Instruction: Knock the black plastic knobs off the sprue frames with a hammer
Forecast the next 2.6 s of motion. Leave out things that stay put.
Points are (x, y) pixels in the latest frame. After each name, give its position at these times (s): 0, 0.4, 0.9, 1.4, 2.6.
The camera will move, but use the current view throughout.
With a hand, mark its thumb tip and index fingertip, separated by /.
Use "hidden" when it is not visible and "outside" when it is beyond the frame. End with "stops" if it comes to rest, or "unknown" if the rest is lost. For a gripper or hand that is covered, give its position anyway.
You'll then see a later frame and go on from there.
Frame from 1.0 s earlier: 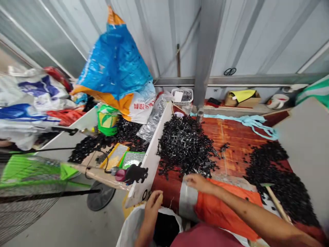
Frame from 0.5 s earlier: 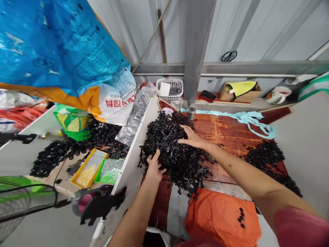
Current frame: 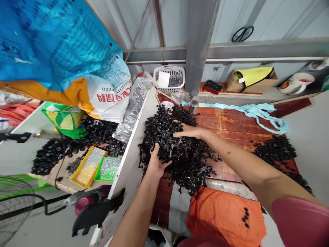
bunch of black plastic sprue frames: (169, 143) (171, 140) (170, 140) (166, 134) outside
left hand: (158, 143)/(161, 144) (154, 136)/(163, 138) (152, 138)/(164, 138) (136, 135)/(158, 131) outside
right hand: (174, 136)/(171, 122) (173, 130)/(169, 121) (174, 131)/(171, 117) (182, 139)/(167, 109) outside

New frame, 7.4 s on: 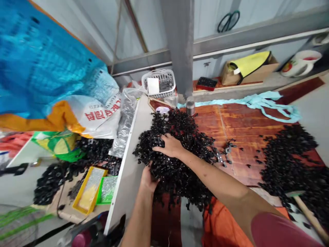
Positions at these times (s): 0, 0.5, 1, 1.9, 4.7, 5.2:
bunch of black plastic sprue frames: (158, 156) (161, 157) (161, 155) (155, 143) hidden hidden
left hand: (156, 160)/(161, 159) (156, 162)/(161, 162) (157, 161)/(161, 161) (154, 149)/(154, 145) unknown
right hand: (153, 149)/(159, 137) (155, 146)/(160, 135) (155, 146)/(160, 136) (160, 135)/(159, 127) unknown

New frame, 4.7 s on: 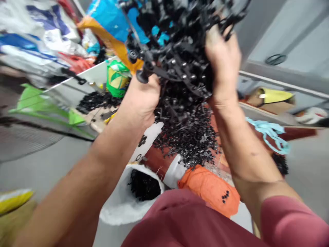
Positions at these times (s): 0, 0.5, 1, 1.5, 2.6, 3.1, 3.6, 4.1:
bunch of black plastic sprue frames: hidden hidden (87, 210) (138, 188) hidden hidden hidden hidden

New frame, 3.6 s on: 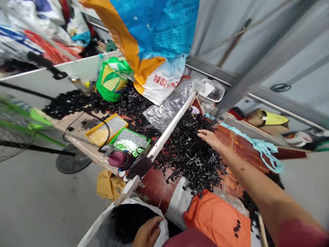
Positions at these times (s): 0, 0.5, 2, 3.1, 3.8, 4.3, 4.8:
bunch of black plastic sprue frames: hidden hidden (185, 135) (222, 132) (271, 139) hidden hidden
left hand: (164, 231)/(166, 224) (173, 153)/(168, 150) (179, 131)/(176, 136) (223, 127)/(205, 122) (275, 140)/(224, 119) unknown
right hand: (196, 133)/(197, 132) (185, 122)/(189, 116) (184, 130)/(183, 128) (229, 127)/(228, 116) (306, 145)/(287, 110) unknown

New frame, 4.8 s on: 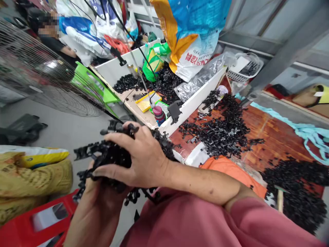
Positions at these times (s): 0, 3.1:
right hand: (95, 174)/(106, 137) (224, 165)/(228, 154)

